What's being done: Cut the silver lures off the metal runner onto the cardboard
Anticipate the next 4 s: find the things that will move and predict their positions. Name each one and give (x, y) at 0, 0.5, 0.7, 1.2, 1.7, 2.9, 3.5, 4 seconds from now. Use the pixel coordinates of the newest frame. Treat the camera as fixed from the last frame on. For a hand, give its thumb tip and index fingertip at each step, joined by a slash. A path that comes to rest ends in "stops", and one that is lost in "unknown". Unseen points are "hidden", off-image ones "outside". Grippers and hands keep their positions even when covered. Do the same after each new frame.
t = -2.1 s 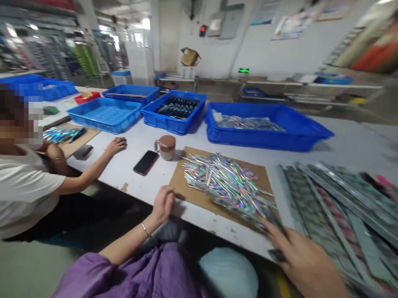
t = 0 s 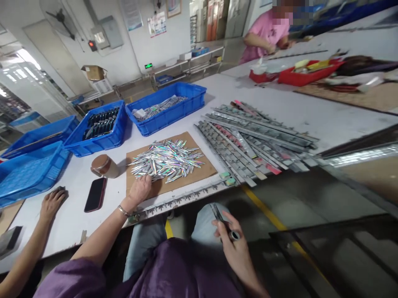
T-handled metal socket wrench: (224, 223) (220, 203) (228, 205) (229, 195) (229, 195) (230, 198) (239, 219) (224, 205)
silver holographic lure: hidden (180, 167) (196, 165) (215, 169) (222, 173) (220, 174) stops
left hand: (148, 183)/(149, 182) (182, 174)/(183, 168) (203, 168)/(202, 168) (217, 172)/(218, 174) (224, 176)/(223, 179) (224, 181)/(221, 182) (178, 179)/(179, 178) (199, 172)/(195, 170)
right hand: (220, 221)/(222, 212) (218, 199)/(219, 196) (228, 200)/(225, 199) (226, 196)/(225, 191) (228, 196)/(224, 190) (230, 197)/(227, 194) (240, 214)/(237, 212) (224, 203)/(220, 200)

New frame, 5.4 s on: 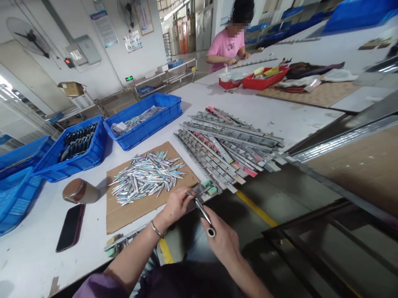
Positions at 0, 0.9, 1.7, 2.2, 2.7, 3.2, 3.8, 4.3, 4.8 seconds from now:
T-handled metal socket wrench: hidden (208, 217) (210, 218) (224, 237) (212, 230) (200, 224) stops
silver holographic lure: hidden hidden hidden hidden hidden (170, 193) (178, 195) (184, 197) (186, 198)
left hand: (193, 194)/(194, 197) (196, 196)/(196, 201) (196, 200)/(198, 201) (148, 199)/(150, 200) (127, 209)/(125, 214) (177, 192)/(177, 192) (184, 197)/(184, 199) (188, 200)/(187, 204) (188, 202)/(188, 205)

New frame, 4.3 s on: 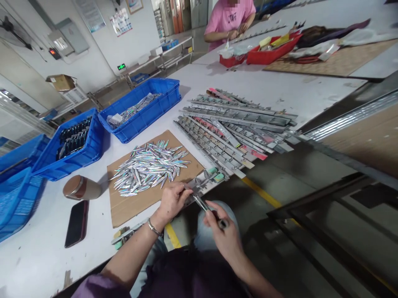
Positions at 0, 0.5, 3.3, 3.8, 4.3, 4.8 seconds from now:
T-handled metal socket wrench: (208, 212) (205, 211) (207, 235) (193, 220) (190, 217) (196, 217)
silver holographic lure: hidden hidden (152, 158) (160, 189) (171, 190) (175, 191)
left hand: (192, 190)/(192, 193) (193, 191)/(192, 194) (154, 165)/(158, 158) (169, 188)/(172, 189) (176, 194)/(178, 193) (178, 194)/(180, 194)
right hand: (207, 208)/(203, 204) (206, 207)/(200, 208) (204, 234)/(204, 228) (194, 220)/(197, 220) (192, 221)/(188, 208) (202, 215)/(194, 218)

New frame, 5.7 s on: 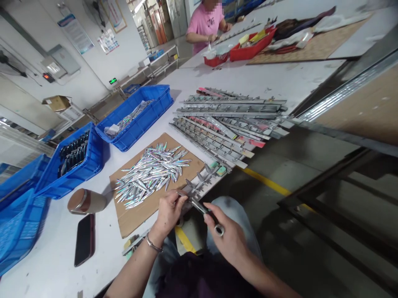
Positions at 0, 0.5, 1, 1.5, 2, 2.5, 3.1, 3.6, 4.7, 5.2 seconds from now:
T-handled metal socket wrench: (207, 215) (206, 213) (206, 212) (203, 215) (207, 220) (200, 227) (193, 227) (195, 229) (193, 227) (197, 225)
silver holographic lure: hidden hidden hidden hidden hidden (146, 179) (164, 195) (171, 199) (176, 201) (178, 202)
left hand: (187, 196)/(188, 198) (186, 197)/(188, 198) (179, 206)/(187, 198) (174, 203)/(184, 196) (165, 173)/(167, 174) (149, 179)/(155, 178) (167, 198)/(170, 195) (173, 202)/(176, 203) (179, 205)/(180, 206) (178, 206)/(181, 207)
right hand: (205, 217)/(200, 207) (205, 211)/(200, 212) (201, 213)/(199, 211) (208, 210)/(200, 214) (208, 218)/(208, 220) (201, 223)/(200, 224) (190, 230)/(189, 221) (199, 224)/(190, 225) (195, 220)/(188, 224) (194, 221)/(194, 225)

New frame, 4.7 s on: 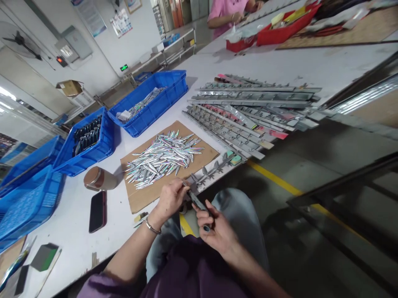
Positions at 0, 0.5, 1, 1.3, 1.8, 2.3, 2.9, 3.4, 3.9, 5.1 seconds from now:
T-handled metal socket wrench: (201, 209) (205, 208) (200, 199) (204, 210) (205, 205) (206, 208) (204, 207) (205, 211) (210, 223) (195, 217)
left hand: (189, 187)/(190, 189) (188, 188)/(190, 190) (191, 189)/(191, 190) (191, 190)/(192, 189) (192, 187)/(198, 182) (186, 194)/(193, 180) (189, 186)/(193, 182) (183, 187)/(190, 178) (175, 161)/(177, 161) (174, 191)/(176, 194)
right hand: (204, 203)/(196, 206) (202, 204)/(201, 208) (212, 209)/(202, 200) (203, 212)/(200, 205) (209, 200)/(201, 201) (208, 205)/(202, 207) (206, 199)/(200, 204) (212, 205)/(205, 209) (214, 217)/(208, 219) (193, 216)/(193, 217)

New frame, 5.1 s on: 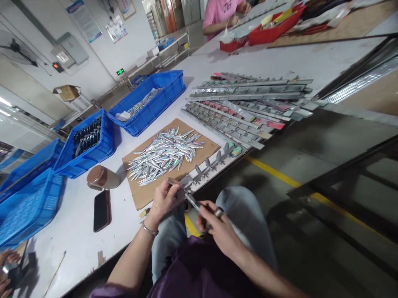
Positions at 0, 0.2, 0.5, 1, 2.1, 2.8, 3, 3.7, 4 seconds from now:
T-handled metal socket wrench: (200, 208) (201, 209) (198, 207) (196, 207) (195, 203) (195, 204) (196, 202) (192, 197) (200, 204)
left hand: (178, 184)/(179, 187) (179, 184)/(181, 186) (180, 184)/(181, 187) (180, 185)/(181, 187) (181, 185)/(182, 187) (181, 186)/(182, 188) (182, 186)/(183, 188) (183, 188)/(183, 187) (184, 190)/(184, 189)
right hand: (198, 207)/(198, 209) (204, 204)/(199, 209) (201, 203)/(194, 206) (202, 204)/(195, 204) (197, 203)/(192, 200) (201, 207)/(195, 198) (202, 207)/(196, 197) (204, 208)/(195, 198) (200, 199)/(196, 204)

